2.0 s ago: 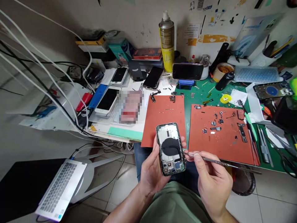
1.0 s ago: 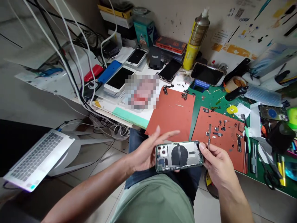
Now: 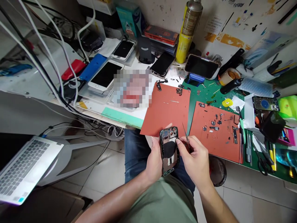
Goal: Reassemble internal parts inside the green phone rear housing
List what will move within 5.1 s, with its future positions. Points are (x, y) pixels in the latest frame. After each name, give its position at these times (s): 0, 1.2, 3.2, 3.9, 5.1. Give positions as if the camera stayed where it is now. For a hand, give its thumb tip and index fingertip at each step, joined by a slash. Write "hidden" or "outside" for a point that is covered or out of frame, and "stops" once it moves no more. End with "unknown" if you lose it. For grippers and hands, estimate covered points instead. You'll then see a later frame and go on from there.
green phone rear housing: (169, 151) (170, 150) (168, 147) (157, 132) (162, 122)
thin metal pry tool: (187, 139) (198, 138) (189, 118) stops
metal tweezers: (241, 149) (241, 149) (243, 145) (249, 143) (197, 96)
left hand: (155, 133)/(169, 124) (156, 130)/(171, 124) (167, 127)/(166, 121) (151, 112)/(157, 108) (159, 109)/(156, 107)
right hand: (179, 140)/(178, 144) (189, 143)/(184, 145) (242, 149)/(238, 150) (234, 143)/(223, 142) (184, 96)/(186, 97)

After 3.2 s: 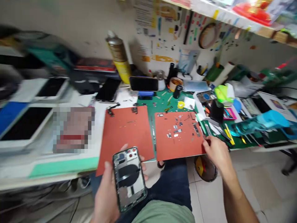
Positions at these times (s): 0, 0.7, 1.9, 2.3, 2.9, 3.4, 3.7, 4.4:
green phone rear housing: (129, 178) (113, 166) (116, 153) (109, 159) (111, 164) (112, 163) (109, 170) (114, 167)
metal tweezers: (204, 136) (187, 138) (126, 109) (93, 132) (101, 144) (109, 149) (71, 196) (111, 161)
tiny metal phone part: hidden hidden (135, 121) (120, 147) (123, 153) (125, 153) (120, 158) (127, 159)
left hand: (117, 158)/(126, 148) (96, 149)/(111, 138) (106, 141)/(112, 137) (118, 148)/(125, 146) (120, 151)/(126, 154) (120, 152)/(126, 154) (114, 156)/(123, 163) (122, 159)/(130, 166)
right hand: (205, 140)/(204, 141) (186, 142)/(180, 144) (131, 117)/(138, 116) (111, 144)/(125, 135) (119, 150)/(126, 150) (124, 156)/(124, 164) (130, 161)/(120, 158) (133, 157)/(128, 163)

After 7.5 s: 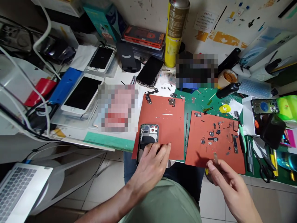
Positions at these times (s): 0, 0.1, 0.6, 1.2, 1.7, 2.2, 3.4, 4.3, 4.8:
green phone rear housing: (148, 143) (148, 143) (148, 143) (147, 143) (145, 138) (149, 142) stops
metal tweezers: (216, 160) (219, 161) (221, 162) (234, 162) (254, 153) (250, 146) hidden hidden hidden
green and black toothbrush: (241, 130) (241, 130) (241, 130) (241, 130) (241, 130) (241, 130) (261, 140) (180, 198) (173, 201)
left hand: (161, 154)/(170, 144) (162, 153)/(170, 144) (162, 153)/(171, 144) (161, 152)/(171, 144) (169, 133)/(168, 136) unknown
right hand: (210, 166)/(207, 168) (212, 167)/(210, 168) (213, 166)/(211, 172) (235, 170)/(229, 163) (260, 170)/(250, 165) (260, 153)/(251, 149) (269, 152)/(268, 147) (185, 209)/(179, 200) (176, 208)/(169, 202)

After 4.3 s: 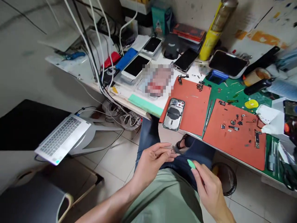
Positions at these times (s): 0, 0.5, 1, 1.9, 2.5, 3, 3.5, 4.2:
green and black toothbrush: (191, 164) (184, 168) (181, 168) (189, 163) (187, 164) (195, 152) (196, 149) (189, 162)
tiny metal phone part: (171, 151) (164, 155) (165, 154) (171, 151) (174, 149) (180, 156) (180, 160) hidden
left hand: (175, 149)/(172, 146) (164, 155)/(164, 147) (168, 151)/(168, 144) (171, 149)/(172, 143) (173, 148)/(175, 147) (177, 158)/(180, 151) (179, 163)/(184, 152) (177, 164)/(186, 160)
right hand: (196, 172)/(191, 164) (185, 172)/(180, 167) (188, 171)/(185, 160) (191, 166)/(186, 161) (189, 167)/(182, 167) (186, 157)/(188, 158) (183, 153)/(187, 152) (184, 160)/(183, 151)

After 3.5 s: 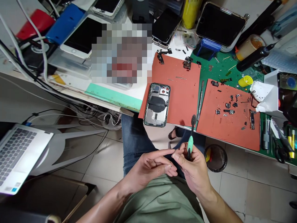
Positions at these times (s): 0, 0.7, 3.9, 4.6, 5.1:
green and black toothbrush: (190, 145) (184, 162) outside (194, 162) (191, 159)
tiny metal phone part: (173, 162) hidden hidden (165, 143) (163, 143)
left hand: (172, 168)/(177, 151) (169, 166)/(180, 159) unknown
right hand: (175, 154)/(179, 150) (177, 160)/(175, 150) (294, 84)/(283, 91) (195, 168)/(191, 159) (191, 165)/(187, 156)

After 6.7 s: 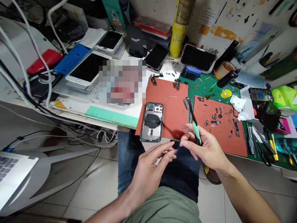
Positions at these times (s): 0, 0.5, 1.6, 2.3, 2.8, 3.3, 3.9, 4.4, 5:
green and black toothbrush: (196, 131) (187, 135) (198, 135) (193, 165) (187, 165) (185, 168) (186, 170) (189, 167) (190, 172)
tiny metal phone part: (176, 142) (181, 148) (175, 147) (166, 149) (165, 152) (164, 154) (163, 154) (169, 155) (168, 157)
left hand: (171, 153)/(175, 144) (177, 150)/(187, 146) (173, 147)/(175, 152) (165, 151)/(166, 156) (163, 154)/(165, 158) (163, 156)/(165, 161) (162, 155)/(165, 160) (170, 156)/(171, 160) (168, 159)/(170, 163)
right hand: (183, 140)/(180, 129) (180, 152)/(175, 128) (195, 143)/(188, 140) (193, 170)/(186, 162) (192, 173)/(185, 165) (190, 175)/(183, 166) (190, 175)/(183, 168) (189, 173)/(182, 166) (190, 175)/(185, 167)

